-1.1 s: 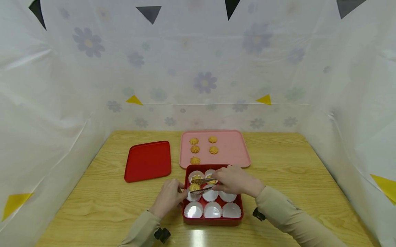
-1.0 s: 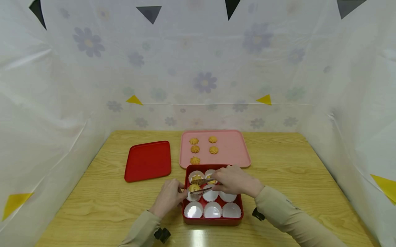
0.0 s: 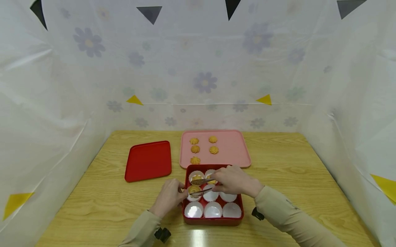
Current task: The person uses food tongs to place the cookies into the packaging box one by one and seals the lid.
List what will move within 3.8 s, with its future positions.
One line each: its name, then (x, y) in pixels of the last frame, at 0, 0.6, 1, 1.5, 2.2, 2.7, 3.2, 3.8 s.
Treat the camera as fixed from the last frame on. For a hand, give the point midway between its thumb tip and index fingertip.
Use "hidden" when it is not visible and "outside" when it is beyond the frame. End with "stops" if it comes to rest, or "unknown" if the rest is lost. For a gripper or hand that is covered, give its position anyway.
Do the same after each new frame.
metal food tongs: (207, 185) (209, 185) (208, 186) (208, 185) (230, 160) (231, 153) (224, 150) (223, 149)
right hand: (215, 188) (217, 188) (216, 189) (216, 187) (234, 164) (234, 158) (228, 155) (226, 154)

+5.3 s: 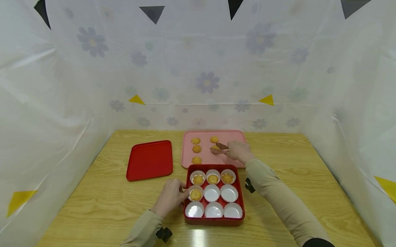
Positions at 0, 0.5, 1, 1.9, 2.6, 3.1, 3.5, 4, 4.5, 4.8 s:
metal food tongs: hidden (226, 147) (229, 147) (226, 180) (224, 186) (224, 186) (224, 183) (226, 175) (228, 166) (230, 162)
golden swirl cookie: hidden (217, 145) (217, 145) (213, 184) (212, 190) (212, 194) stops

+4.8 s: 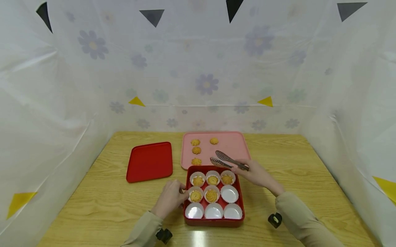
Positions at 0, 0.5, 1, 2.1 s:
metal food tongs: (230, 163) (232, 152) (230, 145) (222, 141)
right hand: (233, 168) (235, 159) (234, 152) (227, 146)

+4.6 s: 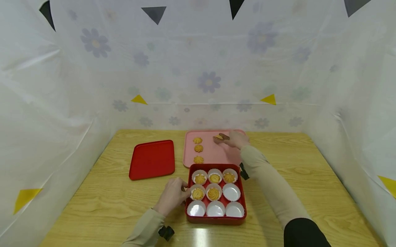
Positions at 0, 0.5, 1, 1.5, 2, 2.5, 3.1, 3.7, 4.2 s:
metal food tongs: (224, 139) (229, 140) (236, 146) (242, 153) (246, 159) (248, 164) (245, 172) (242, 182) (242, 184)
golden swirl cookie: (218, 137) (222, 137) (227, 142) (229, 148) (231, 156) (232, 162) (231, 173) (230, 185) (230, 187)
right hand: (226, 143) (234, 146) (244, 154) (247, 160) (252, 162) (255, 166) (252, 174) (249, 183) (249, 186)

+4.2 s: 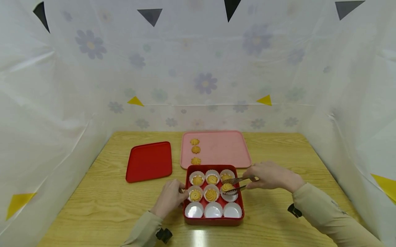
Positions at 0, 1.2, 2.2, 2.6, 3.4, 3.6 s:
metal food tongs: (239, 184) (238, 185) (237, 178) (233, 170) (219, 156) (217, 155)
right hand: (247, 186) (247, 188) (243, 180) (240, 172) (226, 162) (222, 159)

